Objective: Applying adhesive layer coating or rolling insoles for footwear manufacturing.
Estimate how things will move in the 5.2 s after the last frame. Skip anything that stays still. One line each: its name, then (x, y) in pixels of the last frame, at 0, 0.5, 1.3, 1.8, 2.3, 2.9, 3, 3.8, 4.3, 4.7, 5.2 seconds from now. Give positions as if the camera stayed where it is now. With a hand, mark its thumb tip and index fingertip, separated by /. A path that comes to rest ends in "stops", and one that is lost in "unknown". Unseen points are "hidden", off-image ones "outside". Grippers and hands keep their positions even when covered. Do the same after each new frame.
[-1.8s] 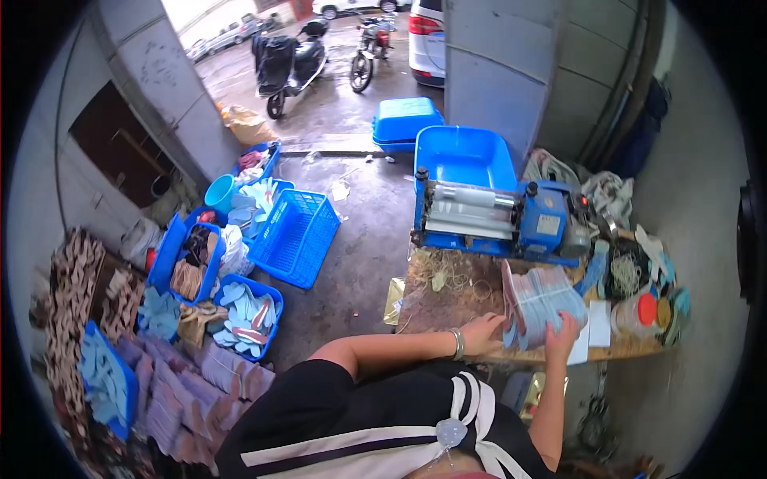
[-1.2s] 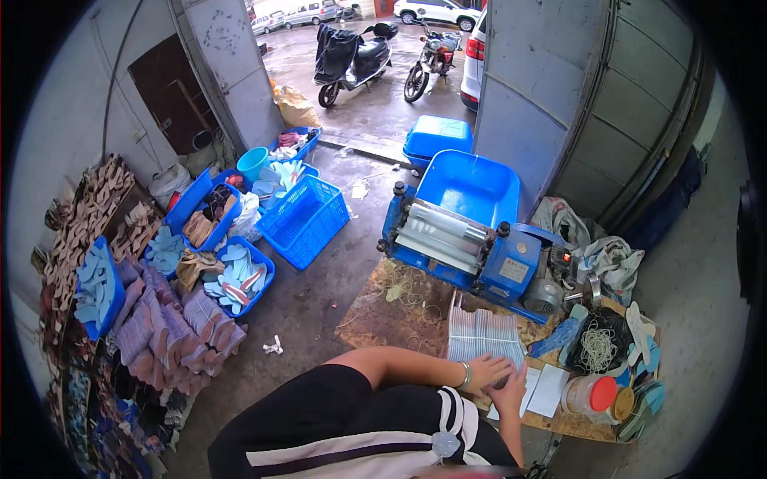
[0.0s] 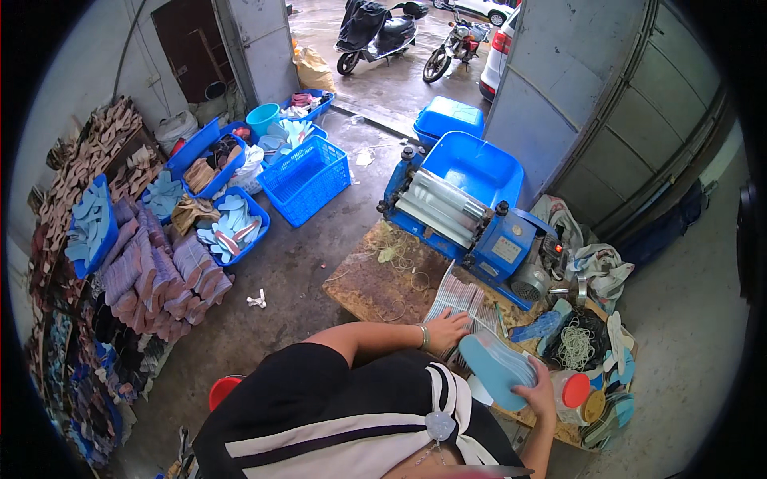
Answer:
thick stack of blue insoles: (496, 368) (493, 347) (502, 331) (387, 268) (374, 264) (365, 239) (366, 238) (373, 249) (350, 248) (355, 251) (370, 251)
light blue insole: hidden hidden hidden hidden (408, 253) (439, 219) (440, 211) (440, 211) hidden hidden hidden
light blue insole: hidden hidden hidden hidden hidden hidden hidden (411, 194) (415, 188) (428, 181) (434, 141)
left hand: (458, 341)/(466, 331) (464, 318)/(472, 308) (475, 329)/(490, 328) (388, 283)/(402, 285) (372, 274)/(377, 277) (361, 253)/(371, 256) (363, 250)/(374, 254) (376, 261)/(383, 265) (353, 252)/(365, 259) (356, 259)/(366, 263) (370, 268)/(375, 271)
right hand: (514, 390)/(531, 360) (519, 364)/(526, 330) (535, 339)/(529, 296) (397, 297)/(418, 272) (399, 286)/(418, 270) (424, 233)/(450, 231) (419, 238)/(442, 238) (409, 281)/(410, 273) (417, 262)/(418, 255) (430, 245)/(430, 243) (378, 289)/(377, 287)

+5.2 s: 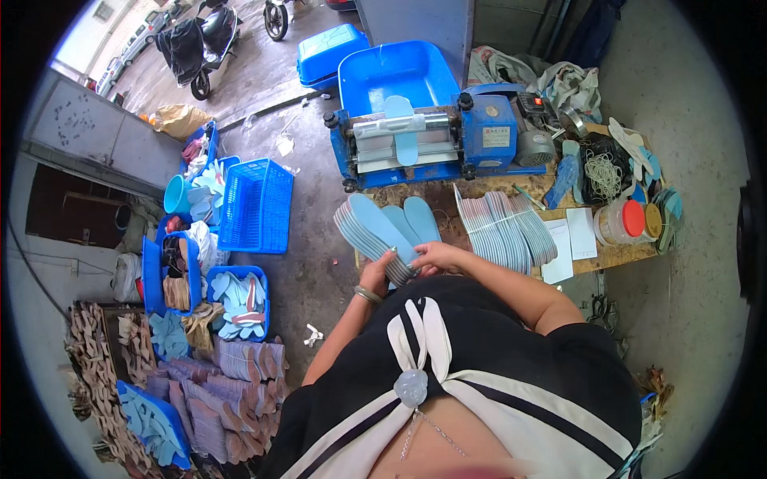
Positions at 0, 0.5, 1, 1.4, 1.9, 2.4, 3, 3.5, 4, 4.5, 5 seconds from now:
thick stack of blue insoles: (375, 236) (368, 245) (370, 247) (369, 250) stops
light blue insole: hidden (398, 199) (402, 185) (400, 185) (399, 191) (397, 190) (397, 180) (384, 142) (384, 142) hidden hidden
light blue insole: hidden hidden hidden hidden hidden hidden hidden hidden (366, 253) (373, 214) (361, 199)
right hand: (413, 264)/(408, 261) (421, 237)/(416, 232) (421, 214)/(416, 208) (418, 207)/(414, 203) (419, 212)/(414, 207) (419, 212)/(414, 206) (417, 198)/(412, 194) (411, 250)/(407, 246) (413, 261)/(407, 259) (426, 231)/(420, 225) (423, 209)/(416, 203)

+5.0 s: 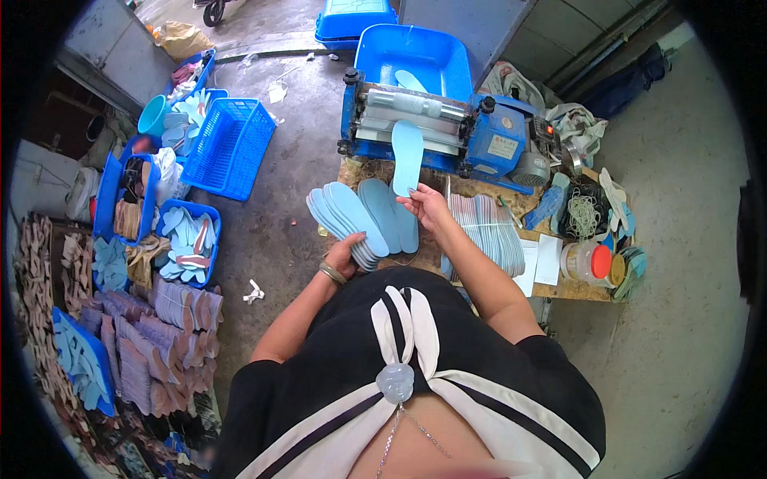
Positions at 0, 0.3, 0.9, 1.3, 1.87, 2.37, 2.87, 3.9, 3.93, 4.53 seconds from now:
thick stack of blue insoles: (348, 222) (349, 221) (350, 219) (353, 218) (347, 222) (319, 235) (301, 225) (312, 274) (313, 275) (326, 290)
light blue insole: (406, 157) (401, 141) (407, 90) (407, 90) hidden hidden hidden hidden hidden hidden
left hand: (362, 234)/(367, 231) (364, 236)/(369, 229) (366, 233)/(373, 231) (368, 233)/(374, 232) (363, 234)/(369, 233) (334, 244)/(340, 242) (313, 234)/(321, 233) (328, 280)/(332, 274) (329, 281)/(334, 275) (345, 292)/(348, 286)
right hand: (411, 192)/(406, 185) (411, 176)/(406, 167) (387, 244)/(381, 241) (389, 245)/(385, 243) (386, 245)/(382, 243) (365, 189)/(363, 191) (371, 193)/(372, 184) (486, 110)/(492, 102) (486, 110)/(493, 102) (496, 102)/(494, 99)

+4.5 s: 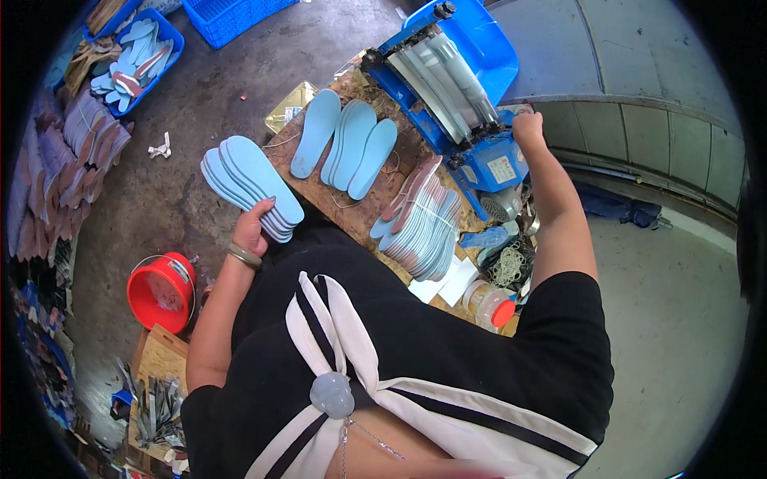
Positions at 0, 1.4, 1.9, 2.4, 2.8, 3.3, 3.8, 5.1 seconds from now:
thick stack of blue insoles: (251, 186) (336, 125) (321, 117) (327, 119) (325, 120) (328, 122) (329, 119) (330, 126)
light blue insole: hidden (507, 148) (562, 116) (562, 116) (562, 116) hidden hidden hidden
light blue insole: hidden hidden hidden (368, 133) (390, 127) (422, 116) (442, 101) hidden
left hand: (270, 201)/(275, 195) (345, 134)/(352, 141) (327, 143)/(331, 142) (336, 131)/(345, 141) (332, 139)/(341, 142) (334, 150)/(333, 144) (335, 149)/(333, 142) (333, 143)/(333, 134)
right hand: (522, 135)/(522, 131) (409, 140)/(406, 133) (370, 146)/(363, 145) (371, 178)/(362, 171) (373, 171)/(368, 162) (397, 147)/(395, 140) (408, 133)/(404, 125) (399, 155)/(395, 147)

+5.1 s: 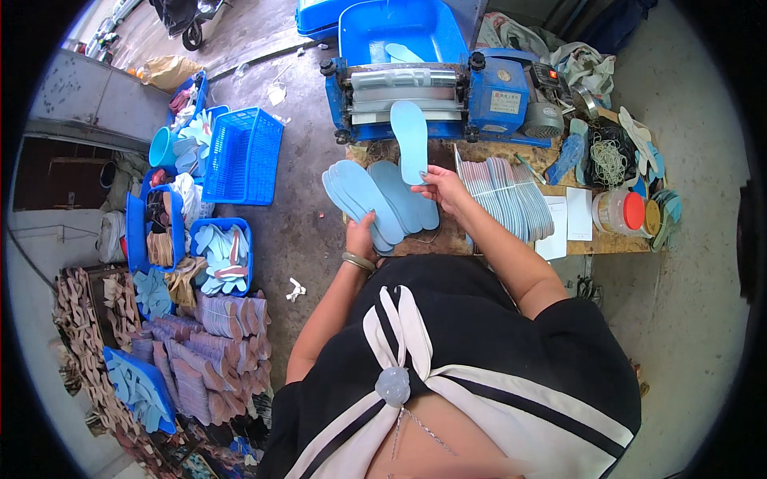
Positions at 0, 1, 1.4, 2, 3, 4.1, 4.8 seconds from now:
thick stack of blue insoles: (362, 204) (357, 199) (361, 206) (366, 207) (344, 207) (361, 211) (364, 211)
light blue insole: (411, 141) (388, 69) (388, 69) hidden hidden hidden hidden
light blue insole: hidden (365, 194) (382, 184) (413, 138) (404, 80) hidden hidden
light blue insole: hidden hidden hidden hidden (365, 201) (408, 135) (409, 102)
left hand: (373, 212)/(370, 205) (374, 208)/(373, 199) (360, 208)/(375, 204) (376, 219)/(371, 208) (365, 213)/(361, 205) (371, 217)/(373, 206) (354, 213)/(363, 207)
right hand: (423, 174)/(417, 171) (407, 203)/(399, 200) (414, 208)/(408, 198) (427, 163)/(423, 157) (396, 220)/(391, 217) (420, 163)/(413, 160) (416, 120)/(411, 118)

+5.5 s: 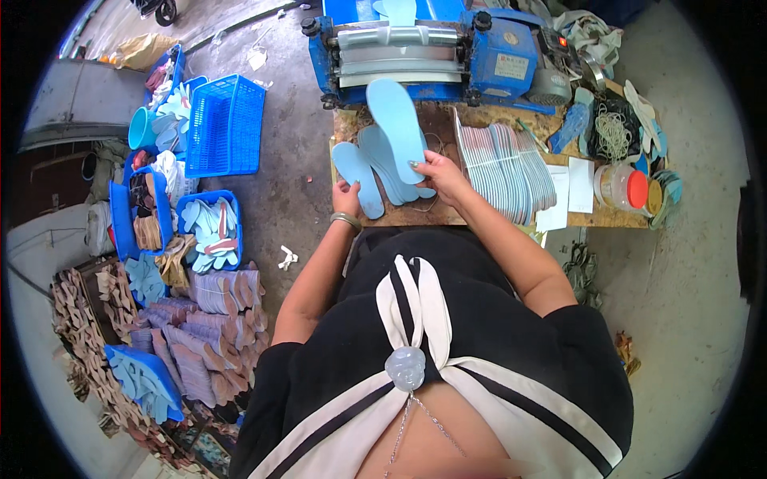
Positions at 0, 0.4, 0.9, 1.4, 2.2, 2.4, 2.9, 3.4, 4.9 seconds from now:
thick stack of blue insoles: (358, 178) (364, 177) (371, 167) hidden hidden hidden hidden hidden hidden
small pile of blue insoles: (393, 168) (393, 168) (393, 168) (396, 164) (382, 150) (361, 154) (325, 164) (352, 168) (354, 166)
light blue insole: (398, 129) (411, 106) (408, 94) (398, 4) (398, 4) (398, 4) hidden hidden hidden
light blue insole: hidden hidden hidden hidden (412, 140) (403, 132) (385, 108) (411, 73) hidden
left hand: (357, 180)/(348, 177) (374, 194)/(356, 191) (379, 173)/(378, 179) (397, 171)/(387, 183) (387, 159)/(398, 158) (369, 162)/(383, 156) (345, 159)/(361, 151) (359, 165)/(374, 159) (363, 175)/(358, 163)
right hand: (414, 164)/(408, 158) (422, 139)/(417, 133) (415, 124)/(411, 118) (411, 139)/(415, 132) (417, 161)/(419, 152) (412, 152)/(407, 145) (401, 123)/(396, 124) (420, 76)/(416, 78) (419, 118)/(413, 116)

